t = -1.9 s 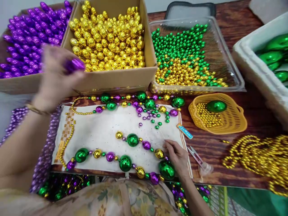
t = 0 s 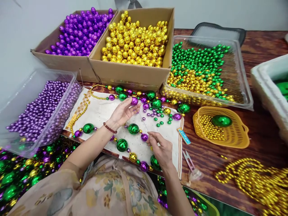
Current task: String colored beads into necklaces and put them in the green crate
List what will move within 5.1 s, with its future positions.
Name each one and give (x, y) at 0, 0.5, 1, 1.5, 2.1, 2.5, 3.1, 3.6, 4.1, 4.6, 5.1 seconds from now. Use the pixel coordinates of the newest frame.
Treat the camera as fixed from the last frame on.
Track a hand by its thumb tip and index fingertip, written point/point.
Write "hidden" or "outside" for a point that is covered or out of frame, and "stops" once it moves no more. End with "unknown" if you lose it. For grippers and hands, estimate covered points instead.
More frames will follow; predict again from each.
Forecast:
large purple bead: (135, 101) (135, 101) (135, 101) (140, 102) (150, 111) (170, 126) (174, 132) (173, 131) (162, 132) (156, 129) (153, 122)
long beading needle: (145, 125) (145, 126) (145, 126) (146, 122) (146, 98) hidden hidden hidden hidden hidden hidden
small gold bead: hidden hidden hidden hidden hidden hidden hidden hidden (153, 104) (148, 104) (153, 112)
left hand: (134, 99)/(132, 99) (134, 99)/(133, 99) (134, 98)/(134, 97) (138, 101)/(139, 97) (151, 113)/(153, 105) (164, 99)/(166, 98) (185, 89)/(193, 87) (205, 81)/(206, 78) (154, 103)/(154, 103) (148, 102)/(147, 102) (155, 113)/(155, 109)
right hand: (149, 135)/(146, 135) (149, 135)/(146, 134) (149, 135)/(146, 134) (148, 129)/(146, 129) (150, 121)/(148, 120) (170, 133)/(168, 134) (173, 137)/(170, 138) (174, 138)/(170, 138) (165, 141)/(162, 140) (160, 139)/(156, 138) (155, 133)/(153, 130)

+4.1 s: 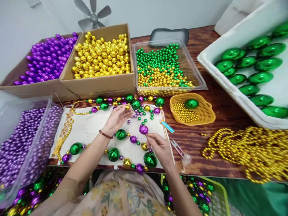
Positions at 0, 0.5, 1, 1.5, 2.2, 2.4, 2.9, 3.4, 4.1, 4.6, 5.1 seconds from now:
large purple bead: (144, 130) (138, 129) (134, 123) (147, 123) (150, 127) (148, 127) (139, 131) (140, 128) (128, 124) (120, 119) (113, 123)
long beading needle: hidden hidden hidden hidden hidden hidden hidden hidden (126, 120) (118, 104) (135, 103)
small gold bead: (128, 107) (124, 108) (130, 115) (146, 117) (148, 120) (145, 120) (133, 125) (135, 122) (123, 118) hidden hidden
left hand: (128, 106)/(129, 106) (123, 107)/(122, 107) (130, 115)/(131, 111) (128, 117)/(129, 114) (143, 124)/(145, 125) (137, 117)/(140, 116) (115, 108)/(118, 109) (111, 114)/(114, 112) (121, 114)/(126, 114) (119, 107)/(123, 109) (120, 115)/(120, 120)
right hand: (148, 137)/(146, 137) (143, 137)/(140, 137) (137, 133)/(136, 130) (146, 129)/(147, 130) (150, 133)/(150, 134) (150, 133)/(149, 134) (141, 136)/(141, 139) (143, 133)/(143, 135) (130, 129)/(131, 131) (124, 125)/(125, 126) (128, 104)/(129, 107)

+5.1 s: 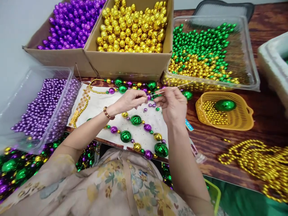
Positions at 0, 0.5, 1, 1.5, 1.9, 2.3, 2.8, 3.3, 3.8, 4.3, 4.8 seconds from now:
large purple bead: (133, 107) (124, 109) (118, 111) (117, 111) (117, 111) (117, 111) (117, 111) (117, 111) (117, 111) (112, 106) (104, 100)
long beading needle: (171, 89) (182, 76) (177, 66) (159, 82) (150, 79) (147, 83) (138, 96) (136, 100) (129, 96) hidden hidden
left hand: (146, 99)/(145, 105) (128, 98)/(129, 100) (116, 105)/(118, 106) (113, 108)/(115, 109) (110, 107)/(112, 109) (110, 106)/(112, 109) (109, 106)/(111, 108) (112, 109)/(112, 109) (118, 112)/(117, 105) (112, 108)/(113, 105) (104, 102)/(105, 95)
right hand: (162, 88)/(160, 93) (170, 85)/(167, 90) (164, 84)/(165, 90) (148, 97)/(151, 97) (144, 100)/(146, 98) (144, 101)/(145, 100) (143, 109)/(142, 107) (141, 111)/(141, 110) (135, 107)/(136, 106) (175, 97)/(179, 97) (233, 119)/(225, 111)

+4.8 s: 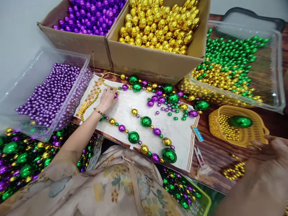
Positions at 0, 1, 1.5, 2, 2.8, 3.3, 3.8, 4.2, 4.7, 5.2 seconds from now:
large purple bead: (116, 95) (119, 108) (121, 115) stops
left hand: (116, 98)/(117, 90) (124, 102)/(125, 102) (112, 82)/(115, 83) (137, 110)/(143, 110) (153, 145)/(154, 148) (153, 131)/(154, 129) (143, 107)/(144, 110) (146, 113)/(146, 114) (147, 115)/(147, 117) (155, 111)/(156, 110)
right hand: (268, 141)/(259, 131) (134, 103)/(132, 107) (140, 119)/(137, 122) (150, 91)/(134, 104) (166, 126)/(166, 128) (172, 127)/(169, 129) (171, 122)/(168, 123) (171, 122)/(168, 123) (175, 121)/(174, 123) (178, 122)/(177, 122)

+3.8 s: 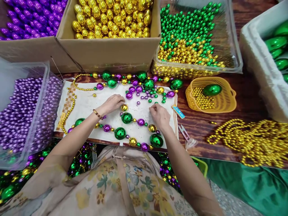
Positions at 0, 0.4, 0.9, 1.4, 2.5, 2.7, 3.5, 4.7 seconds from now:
left hand: (123, 102)/(124, 104) (126, 106)/(128, 108) (128, 108)/(129, 110) (128, 104)/(130, 102) (132, 116)/(134, 114) (131, 116)/(134, 114) (131, 117)/(136, 114) (106, 91)/(114, 89)
right hand: (152, 108)/(151, 110) (152, 108)/(151, 110) (153, 106)/(154, 108) (150, 108)/(151, 108) (133, 114)/(133, 119) (133, 115)/(133, 119) (133, 114)/(134, 117) unknown

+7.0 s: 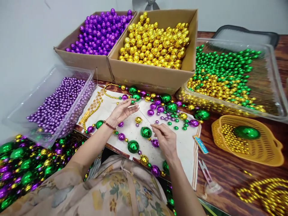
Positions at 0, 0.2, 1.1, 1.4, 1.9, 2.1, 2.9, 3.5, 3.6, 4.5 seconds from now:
large purple bead: (121, 124) (121, 124) (122, 119) (131, 107) (128, 102) (129, 103) (127, 117) (122, 109) (120, 106) (111, 96)
long beading needle: (144, 116) (144, 117) (146, 112) (145, 111) (143, 113) (149, 110) (132, 77) (128, 88) (130, 93) (125, 109)
small green bead: (133, 103) (133, 102) (150, 119) (149, 119) (149, 121) (154, 118) (141, 92) (135, 99) (136, 103) (131, 115)
left hand: (133, 101)/(134, 100) (133, 101)/(134, 100) (124, 123)/(125, 120) (132, 105)/(132, 103) (129, 99)/(129, 99) (129, 99)/(130, 99) (128, 118)/(130, 113) (122, 107)/(123, 104) (120, 104)/(122, 101) (110, 94)/(113, 95)
right hand: (153, 127)/(149, 127) (153, 127)/(149, 127) (152, 124)/(150, 123) (151, 124)/(150, 123) (152, 125)/(150, 125) (157, 123)/(155, 122) (142, 96)/(141, 96) (136, 103)/(137, 104) (137, 107)/(137, 108) (134, 118)/(132, 119)

